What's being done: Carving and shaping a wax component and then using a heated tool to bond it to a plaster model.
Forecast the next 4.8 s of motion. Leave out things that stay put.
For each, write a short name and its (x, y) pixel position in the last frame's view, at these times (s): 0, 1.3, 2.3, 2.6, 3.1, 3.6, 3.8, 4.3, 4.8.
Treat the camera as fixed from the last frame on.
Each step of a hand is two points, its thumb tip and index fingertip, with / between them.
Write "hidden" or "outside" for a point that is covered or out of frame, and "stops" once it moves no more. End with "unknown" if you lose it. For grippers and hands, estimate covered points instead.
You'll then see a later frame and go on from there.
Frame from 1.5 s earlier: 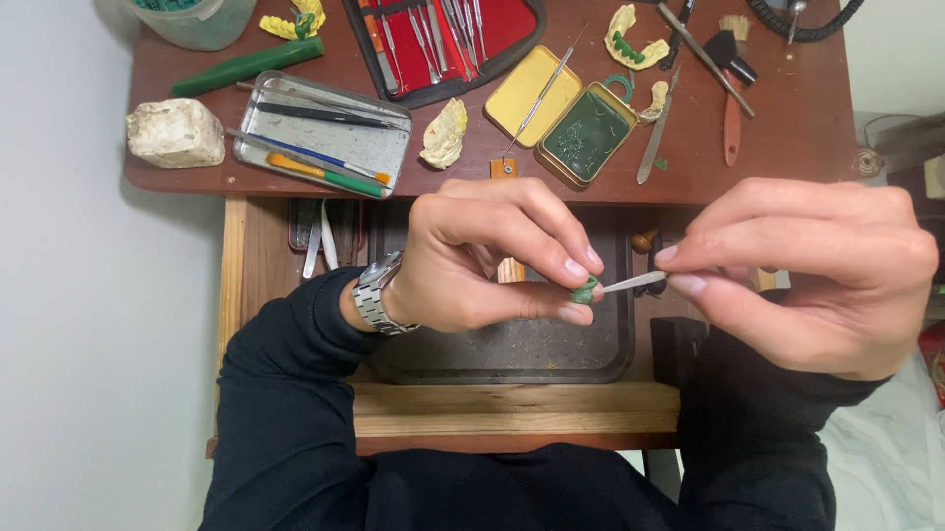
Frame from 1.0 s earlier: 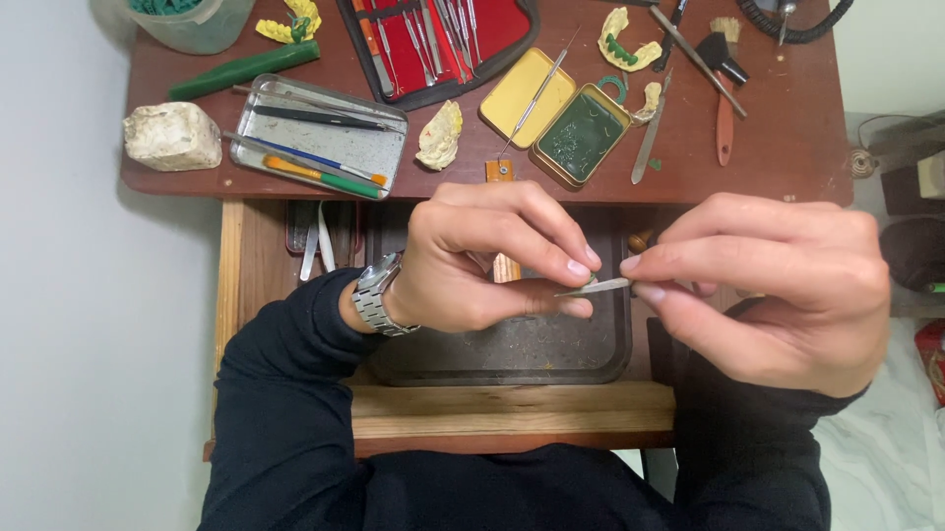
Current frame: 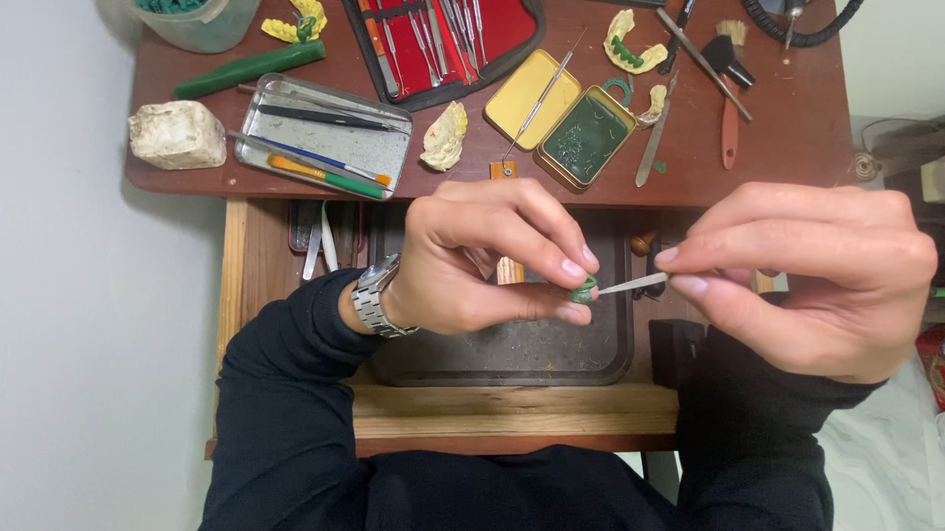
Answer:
pointed metal needle file: (644, 280) (643, 277) (644, 278) (611, 285) (661, 277) (639, 281) (637, 280) (644, 276) (636, 281)
left hand: (578, 317)/(569, 281) (579, 311)/(568, 279) (578, 313)/(567, 281) (580, 309)/(566, 281) (579, 308)/(565, 283) (577, 321)/(566, 285) (578, 327)/(564, 283) (571, 322)/(545, 250) (576, 317)/(556, 286)
right hand: (685, 288)/(677, 260) (685, 288)/(673, 260) (688, 284)/(679, 256) (659, 290)/(646, 263) (703, 280)/(690, 245) (682, 288)/(670, 261) (678, 288)/(665, 261) (681, 286)/(671, 250) (703, 306)/(674, 269)

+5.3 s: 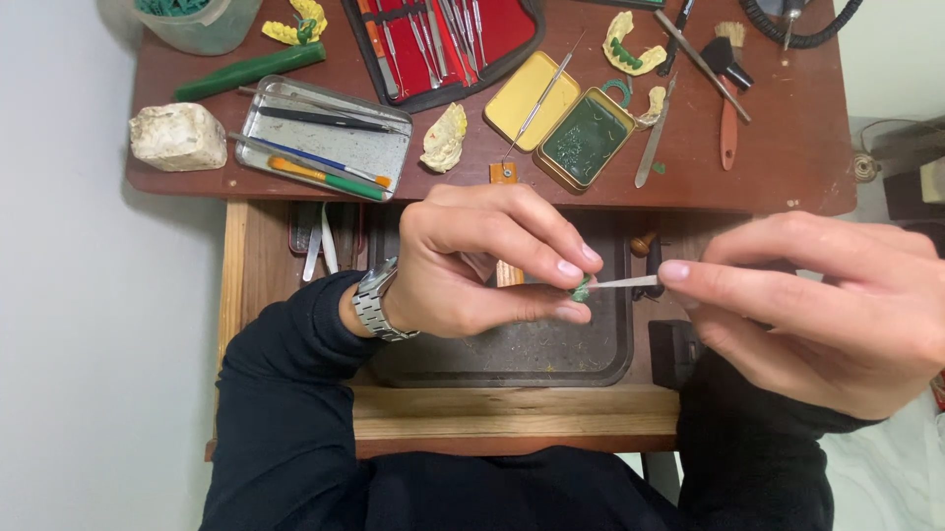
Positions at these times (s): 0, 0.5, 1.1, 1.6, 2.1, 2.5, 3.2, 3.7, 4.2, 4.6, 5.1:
pointed metal needle file: (636, 282) (645, 282) (629, 280) (609, 298) (641, 277) (610, 283) (641, 289) (640, 269) (610, 276) (611, 282) (596, 285)
left hand: (577, 315)/(564, 283) (575, 315)/(557, 277) (577, 313)/(563, 280) (574, 309)/(565, 271) (578, 313)/(565, 280) (578, 315)/(563, 278) (572, 300)/(566, 267) (569, 312)/(573, 263) (572, 306)/(569, 267) stops
right hand: (704, 308)/(676, 274) (704, 304)/(682, 270) (691, 299)/(667, 271) (640, 304)/(648, 288) (690, 281)/(675, 256) (649, 302)/(648, 270) (697, 299)/(678, 271) (685, 279)/(676, 246) (656, 283)/(648, 258) (663, 305)/(655, 269) (638, 298)/(639, 270)

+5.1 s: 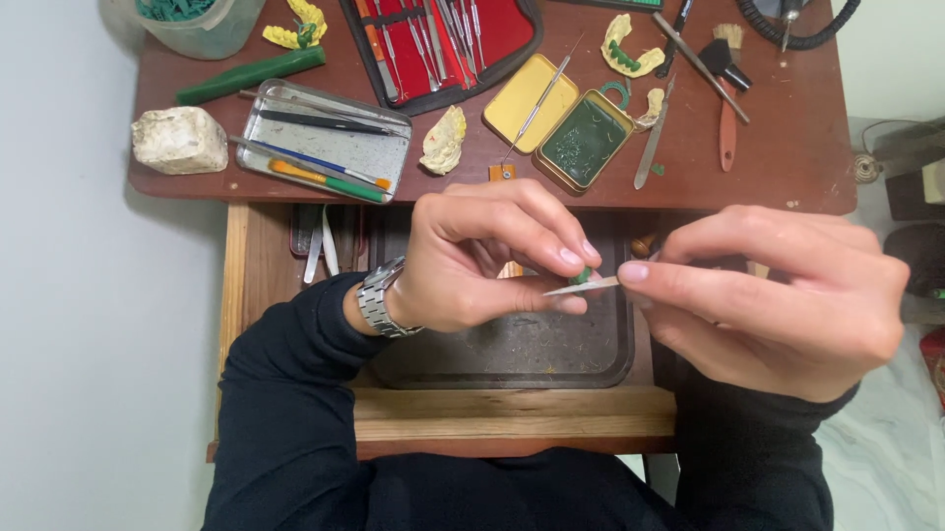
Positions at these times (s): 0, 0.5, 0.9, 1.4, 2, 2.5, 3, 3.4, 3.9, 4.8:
pointed metal needle file: (595, 285) (595, 281) (613, 282) (672, 271) (647, 269) (619, 259) (587, 263) (606, 266) (606, 248) (600, 269)
left hand: (574, 309)/(565, 272) (574, 309)/(563, 272) (575, 311)/(566, 274) (570, 304)/(552, 281) (563, 308)/(535, 282) (557, 302)/(533, 237) (565, 308)/(539, 252) (567, 308)/(544, 221) (566, 298)/(553, 218) (565, 309)/(545, 248)
right hand: (637, 298)/(637, 270) (641, 300)/(634, 268) (656, 309)/(652, 273) (707, 277)/(713, 251) (681, 278)/(683, 248) (649, 283)/(662, 249) (622, 281)/(627, 251) (646, 296)/(646, 255) (636, 270)/(652, 237) (639, 294)/(643, 257)

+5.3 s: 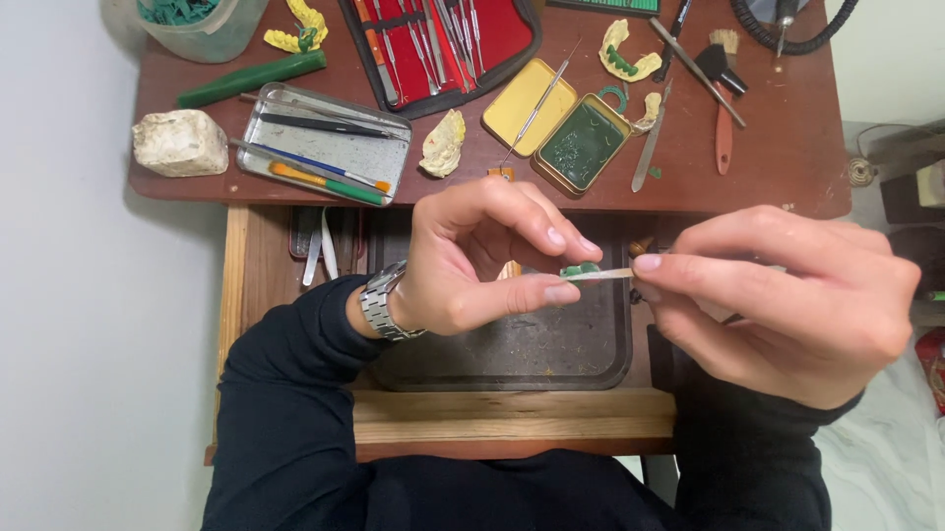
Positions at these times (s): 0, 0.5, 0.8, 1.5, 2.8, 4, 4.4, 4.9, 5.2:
small green wax piece: (579, 270) (574, 273) (571, 264) (555, 262) (562, 272) (573, 270) (575, 275) stops
pointed metal needle file: (610, 274) (604, 264) (629, 263) (617, 260) (605, 270) (605, 265) (639, 273) (607, 276) (591, 279)
left hand: (563, 302)/(545, 247) (566, 300)/(543, 245) (565, 294)/(560, 255) (556, 300)/(524, 269) (568, 309)/(541, 262) (571, 311)/(544, 247) (573, 307)/(549, 224) (582, 298)/(572, 249) (579, 296)/(578, 255)
right hand: (653, 303)/(650, 267) (635, 300)/(648, 258) (661, 274)/(675, 241) (655, 280)/(661, 242) (637, 282)/(644, 255) (645, 287)/(643, 250) (680, 286)/(676, 256) (649, 292)/(643, 260) (631, 289)/(626, 265)

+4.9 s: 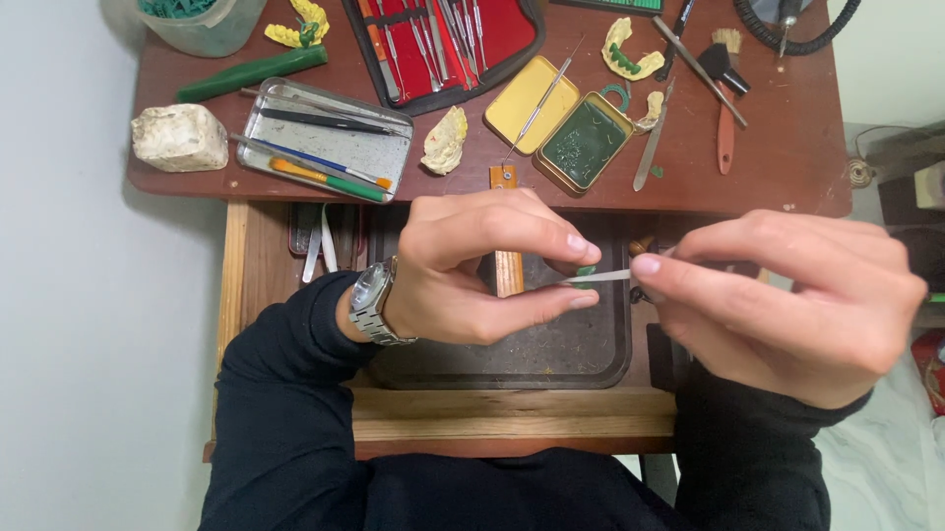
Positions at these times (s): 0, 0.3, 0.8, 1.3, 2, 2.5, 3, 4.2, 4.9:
small green wax piece: (583, 274) (582, 273) (579, 281) (582, 284) (584, 281) (582, 285) (578, 288) (576, 299) (574, 295)
pointed metal needle file: (608, 276) (592, 279) (654, 285) (624, 279) (653, 276) (622, 276) (599, 289) (634, 286) (593, 292)
left hand: (583, 297)/(573, 248) (579, 296)/(579, 255) (579, 301)/(567, 274) (580, 309)/(567, 278) (585, 311)/(574, 272) (578, 314)/(569, 277) (571, 320)/(561, 283) stops
right hand: (651, 292)/(645, 260) (633, 289)/(628, 265) (702, 299)/(691, 267) (666, 281)/(661, 263) (695, 279)/(691, 254) (658, 279)/(660, 265) (635, 296)/(641, 272) (684, 290)/(669, 270) (631, 302)/(630, 282)

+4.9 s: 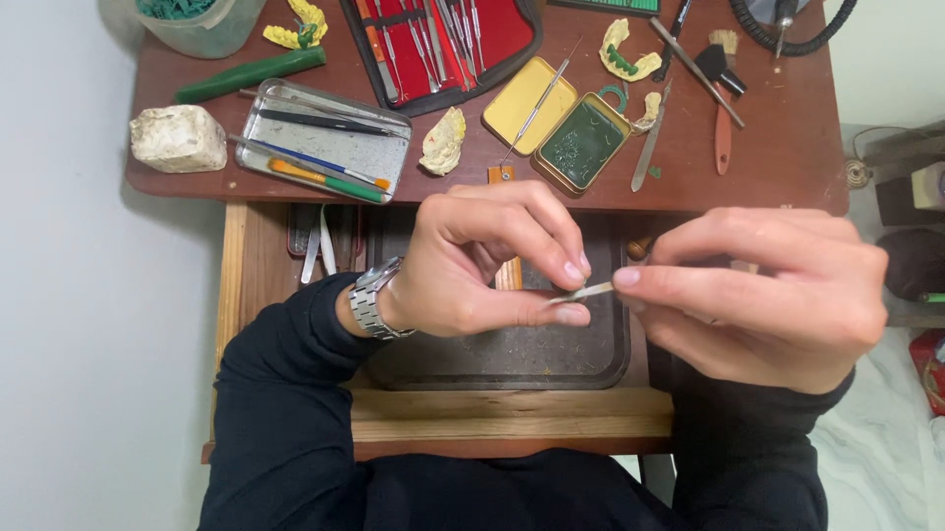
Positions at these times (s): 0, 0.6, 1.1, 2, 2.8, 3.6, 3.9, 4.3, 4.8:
pointed metal needle file: (592, 291) (584, 293) (653, 282) (634, 287) (597, 282) (622, 273) (605, 274) (575, 272) (646, 275)
left hand: (575, 322)/(564, 286) (577, 322)/(562, 286) (567, 329)/(559, 279) (572, 317)/(559, 276) (568, 319)/(555, 274) (569, 317)/(551, 268) (575, 311)/(557, 269) (582, 303)/(562, 267) (567, 315)/(555, 269)
right hand: (630, 300)/(628, 280) (622, 300)/(625, 280) (694, 284)/(685, 259) (678, 290)/(675, 267) (637, 300)/(634, 265) (657, 289)/(660, 260) (638, 298)/(640, 260) (612, 286)/(615, 261) (683, 283)/(681, 257)

